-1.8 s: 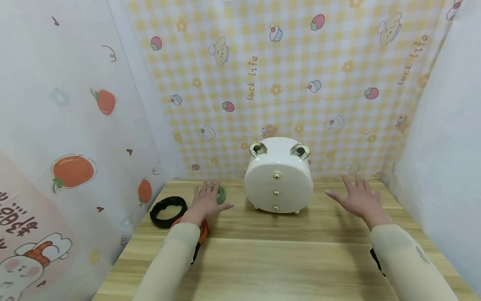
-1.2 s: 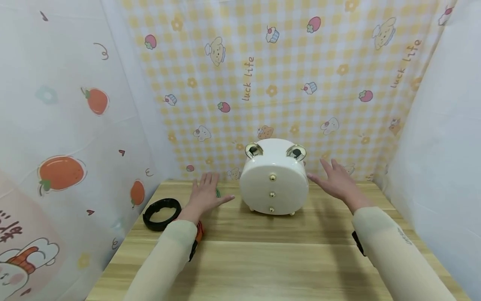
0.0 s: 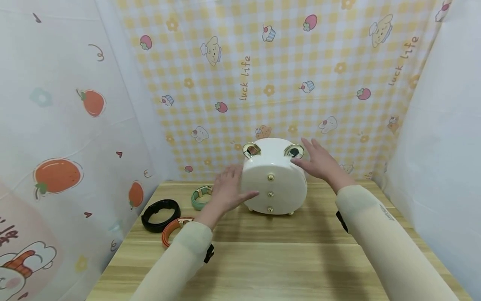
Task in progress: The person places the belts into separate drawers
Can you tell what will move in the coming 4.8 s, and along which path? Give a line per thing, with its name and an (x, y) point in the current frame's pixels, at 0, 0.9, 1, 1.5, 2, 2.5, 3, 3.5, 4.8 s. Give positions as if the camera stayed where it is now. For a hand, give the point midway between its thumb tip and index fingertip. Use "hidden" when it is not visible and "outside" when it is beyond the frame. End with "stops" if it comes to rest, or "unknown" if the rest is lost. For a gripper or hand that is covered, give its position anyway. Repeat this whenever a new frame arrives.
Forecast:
left hand: (248, 179) (261, 181) (261, 181) (262, 184) (266, 183) (272, 180) (270, 178) (271, 177) (272, 188)

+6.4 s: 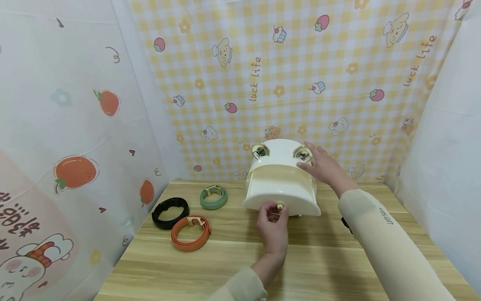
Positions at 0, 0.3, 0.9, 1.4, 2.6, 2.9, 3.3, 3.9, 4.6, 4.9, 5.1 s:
left hand: (281, 206) (281, 208) (277, 211) (247, 211) (172, 223) (173, 234) (177, 239) (182, 238) (183, 232) stops

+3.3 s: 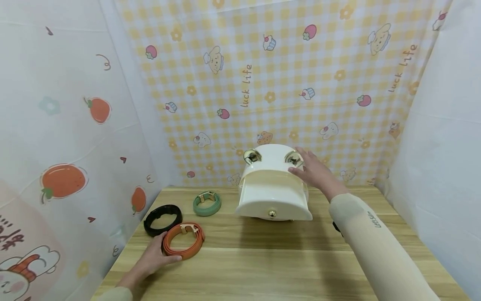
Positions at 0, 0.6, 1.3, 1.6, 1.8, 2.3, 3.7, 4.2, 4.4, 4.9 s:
coiled orange belt: (183, 240) (185, 239) (186, 236) (186, 235) (186, 233) (188, 233) (195, 201) (224, 185) (239, 183) (259, 183)
left hand: (169, 246) (174, 245) (175, 239) (176, 237) (175, 236) (179, 235) (184, 204) (213, 187) (228, 182) (249, 180)

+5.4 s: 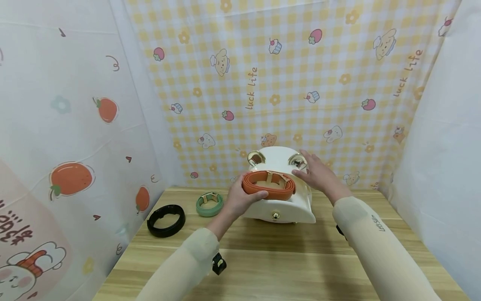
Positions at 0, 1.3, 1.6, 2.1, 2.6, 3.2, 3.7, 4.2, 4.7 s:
left hand: (259, 182) (262, 182) (260, 182) (254, 179) (252, 178) (254, 193) (264, 209) (274, 219) (275, 218)

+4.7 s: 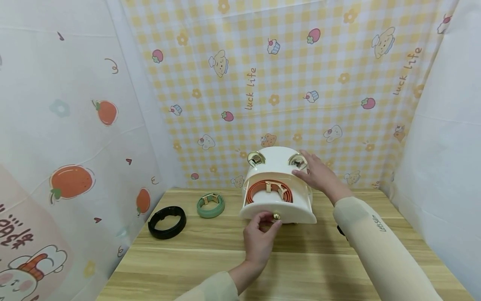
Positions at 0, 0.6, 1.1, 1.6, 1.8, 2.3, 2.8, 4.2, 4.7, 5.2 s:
white arched top drawer with gold knob: (277, 206) (277, 198) (276, 190) (276, 182) stops
left hand: (275, 218) (275, 208) (275, 198) (276, 188) (276, 187) (276, 187) (275, 187) (275, 204) (276, 204) (275, 210)

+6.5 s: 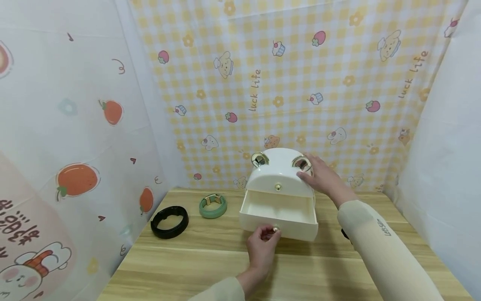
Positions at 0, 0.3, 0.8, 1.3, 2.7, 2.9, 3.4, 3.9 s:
left hand: (276, 232) (277, 237) (275, 240) (264, 237) (192, 196) (183, 198) (161, 207) (156, 217)

